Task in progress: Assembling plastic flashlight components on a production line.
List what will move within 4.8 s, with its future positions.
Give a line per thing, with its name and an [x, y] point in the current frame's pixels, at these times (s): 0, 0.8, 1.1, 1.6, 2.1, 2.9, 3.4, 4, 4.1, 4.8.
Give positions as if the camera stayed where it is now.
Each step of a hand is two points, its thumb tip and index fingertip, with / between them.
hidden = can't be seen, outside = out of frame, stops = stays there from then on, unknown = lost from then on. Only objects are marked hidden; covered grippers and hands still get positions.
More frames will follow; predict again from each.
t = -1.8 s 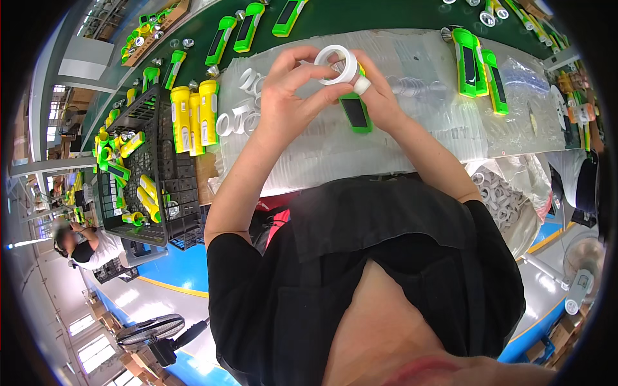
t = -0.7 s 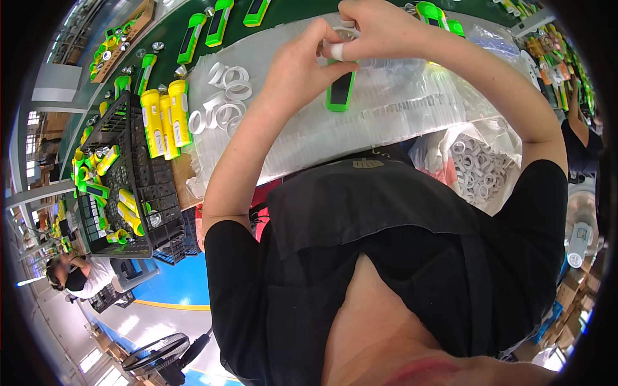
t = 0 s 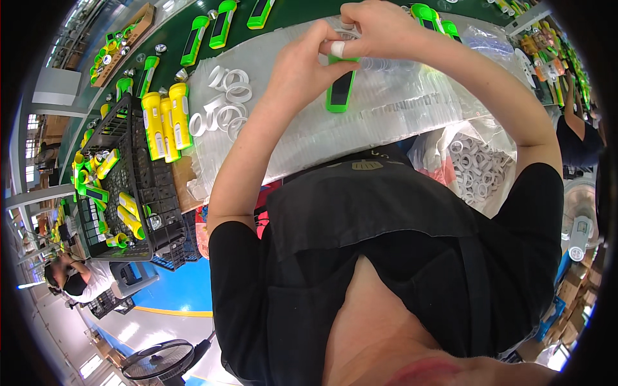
green and yellow flashlight: [341, 83] [334, 81] [328, 94] outside outside hidden hidden hidden hidden hidden
green and yellow flashlight: [261, 12] [261, 12] [261, 12] [261, 12] outside [366, 98] [421, 80] [360, 90] [338, 95] [290, 25]
white plastic ring: [343, 39] [327, 43] [307, 49] outside outside hidden hidden hidden hidden hidden
white plastic ring: [218, 76] [218, 76] [218, 76] [218, 76] [218, 76] [218, 76] [218, 76] [218, 76] [218, 76] [216, 62]
clear plastic lens: hidden hidden hidden hidden hidden hidden hidden [340, 77] [336, 70] [314, 41]
left hand: [354, 66]/[331, 44] [338, 65]/[314, 46] [331, 61]/[319, 39] [306, 13]/outside [322, 22]/[299, 6] [334, 66]/[351, 67] [359, 74]/[352, 49] [329, 81]/[343, 64] [318, 84]/[334, 69] [222, 57]/[217, 43]
right hand: [336, 50]/[358, 30] [324, 87]/[329, 47] [329, 140]/[325, 127] outside outside [339, 75]/[322, 81] [398, 65]/[377, 63] [338, 81]/[324, 81] [324, 85]/[310, 85] [309, 45]/[299, 37]

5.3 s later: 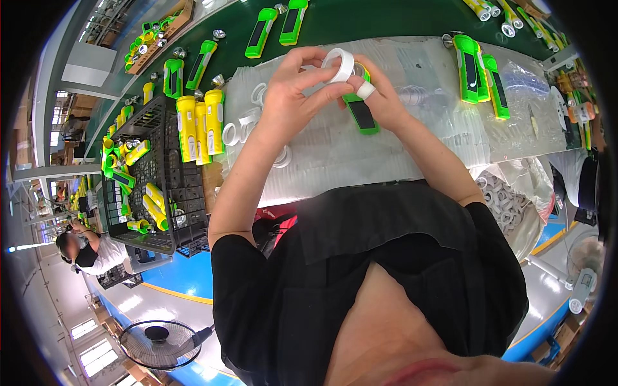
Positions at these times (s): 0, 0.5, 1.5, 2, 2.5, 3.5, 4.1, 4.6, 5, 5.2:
green and yellow flashlight: [360, 102] [374, 112] [375, 116] [381, 114] [381, 65] outside stops
green and yellow flashlight: [294, 21] [294, 21] [294, 21] [294, 21] [294, 21] [375, 87] [382, 153] [433, 146] [398, 148] [378, 145]
white plastic ring: [338, 66] [376, 76] [381, 73] [390, 67] [401, 50] outside stops
clear plastic lens: hidden hidden hidden hidden hidden hidden hidden hidden [389, 111] [382, 100]
left hand: [344, 91]/[341, 70] [378, 104]/[372, 74] [393, 95]/[378, 70] [396, 91]/[385, 69] [381, 98]/[382, 72] [358, 54]/[336, 23] [352, 90]/[373, 100] [401, 98]/[396, 72] [381, 117]/[393, 94] [356, 114]/[374, 97]
right hand: [348, 77]/[335, 60] [393, 80]/[384, 56] [388, 81]/[396, 58] [385, 70]/[396, 53] [392, 54]/[394, 45] [374, 58]/[360, 56] [365, 129]/[352, 121] [441, 105]/[423, 97] [384, 117]/[370, 109] [357, 118]/[347, 111]

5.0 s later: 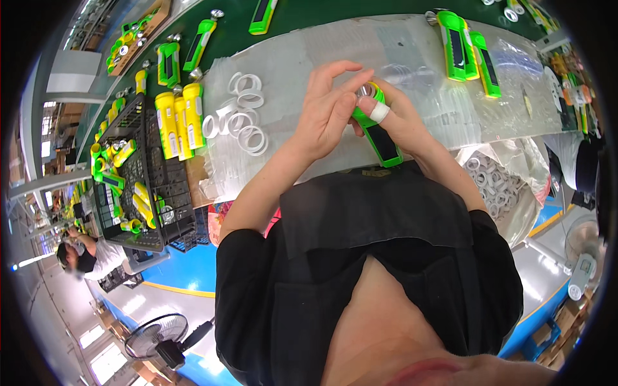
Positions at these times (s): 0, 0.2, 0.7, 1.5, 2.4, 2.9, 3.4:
green and yellow flashlight: [378, 129] [356, 127] [343, 82] [342, 83] [354, 91] [345, 87] [349, 82]
white plastic ring: hidden hidden hidden [321, 47] [357, 46] [332, 63] [334, 65]
clear plastic lens: [365, 91] [358, 79] [338, 50] hidden hidden [332, 62] [334, 63]
left hand: [357, 97]/[369, 73] [329, 96]/[349, 77] [268, 91]/[245, 67] [328, 70]/[325, 50] [370, 70]/[357, 45] [359, 74]/[338, 55] [362, 77]/[351, 32]
right hand: [360, 97]/[347, 90] [331, 100]/[322, 93] [333, 53]/[322, 40] [332, 52]/[322, 28] [354, 58]/[371, 31] [328, 110]/[340, 80] [330, 105]/[332, 80]

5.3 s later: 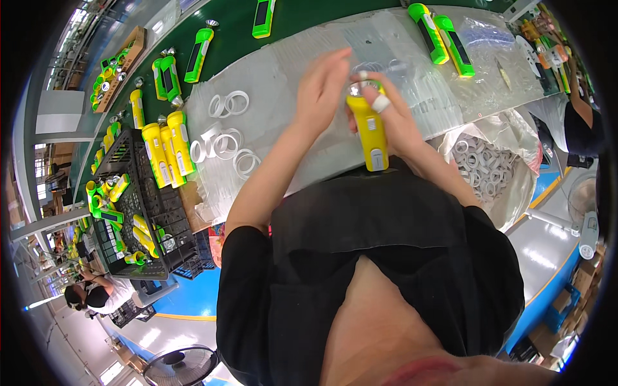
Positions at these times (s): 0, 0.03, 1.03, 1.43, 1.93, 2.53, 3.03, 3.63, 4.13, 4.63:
green and yellow flashlight: [371, 127] [373, 129] [297, 135] [288, 95] [295, 96] [309, 104] [312, 107] [316, 102] [331, 63] outside
green and yellow flashlight: [264, 16] [264, 16] [264, 16] [264, 16] [264, 16] [264, 16] [264, 16] [264, 16] [264, 16] outside
white plastic ring: hidden hidden hidden hidden [277, 65] [312, 61] [317, 54] [325, 51] [367, 55] outside
clear plastic lens: hidden hidden hidden [295, 67] [302, 63] [312, 59] hidden hidden hidden hidden
left hand: [350, 77]/[355, 62] [355, 76]/[353, 59] [293, 104]/[307, 82] [246, 100]/[246, 73] [290, 85]/[279, 63] [327, 86]/[306, 58] [332, 76]/[310, 57] [333, 78]/[318, 55] [348, 96]/[347, 63] [308, 14]/outside
right hand: [361, 87]/[345, 80] [369, 86]/[352, 79] [297, 100]/[286, 96] [290, 73]/[281, 62] [290, 75]/[278, 59] [331, 61]/[305, 44] [317, 67]/[336, 36] [317, 64]/[336, 38] [341, 36]/[336, 23] outside

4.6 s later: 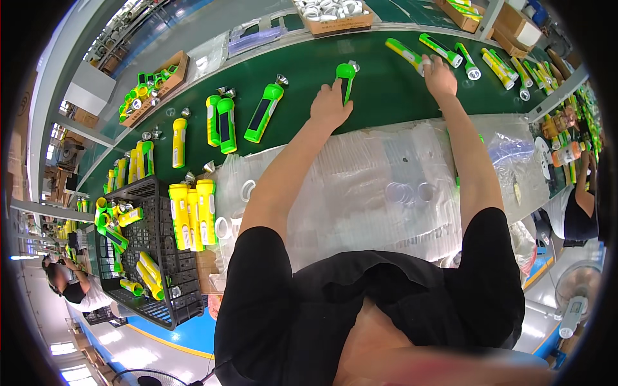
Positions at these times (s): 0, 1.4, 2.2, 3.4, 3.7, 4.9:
green and yellow flashlight: [343, 85] [397, 279] [398, 284] [346, 230] [353, 241] [362, 224]
white plastic ring: hidden hidden hidden [327, 192] [342, 201] [374, 185]
clear plastic lens: hidden hidden [389, 218] [353, 193] [342, 185] [375, 169]
left hand: [352, 104]/[335, 78] [386, 214]/[397, 198] [379, 228]/[391, 202] [331, 201]/[328, 181] [347, 209]/[345, 185] [384, 192]/[373, 173]
right hand: [421, 57]/[430, 55] [400, 211]/[380, 201] [389, 223]/[374, 213] [330, 189]/[323, 166] [347, 192]/[343, 158] [368, 192]/[390, 158]

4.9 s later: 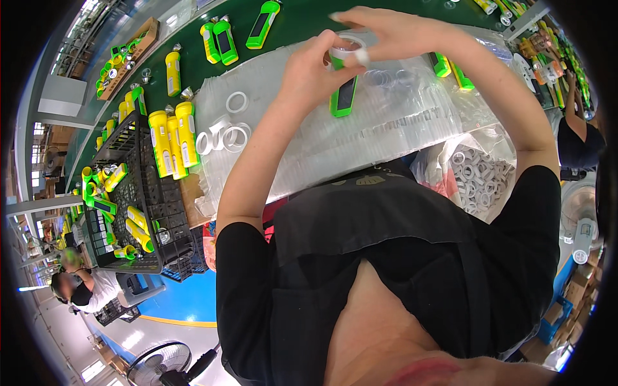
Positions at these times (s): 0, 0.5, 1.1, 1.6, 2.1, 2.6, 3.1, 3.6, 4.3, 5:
green and yellow flashlight: [343, 89] [342, 89] [346, 91] [344, 83] [336, 26] outside hidden hidden hidden hidden
green and yellow flashlight: [263, 25] [263, 25] [263, 25] [263, 25] [263, 25] [298, 6] [348, 90] [393, 119] [421, 96] [307, 58]
white plastic ring: [348, 47] [345, 46] [351, 49] [361, 40] [349, 7] outside hidden hidden hidden hidden
clear plastic lens: hidden hidden hidden hidden hidden hidden hidden hidden [379, 82] [325, 49]
left hand: [361, 69]/[346, 48] [361, 70]/[345, 49] [364, 70]/[349, 50] [359, 79]/[333, 23] [334, 42]/[321, 18] [306, 30]/[284, 13] [328, 60]/[339, 59] [376, 95]/[389, 85] [370, 90]/[376, 67] [256, 94]/[238, 73]
right hand: [344, 61]/[362, 38] [342, 54]/[356, 37] [346, 61]/[347, 43] [354, 49]/[360, 38] [348, 5]/[344, 4] [334, 7]/[342, 11] [341, 88]/[323, 91] [361, 93]/[344, 96] [381, 82]/[364, 79] [320, 54]/[310, 45]

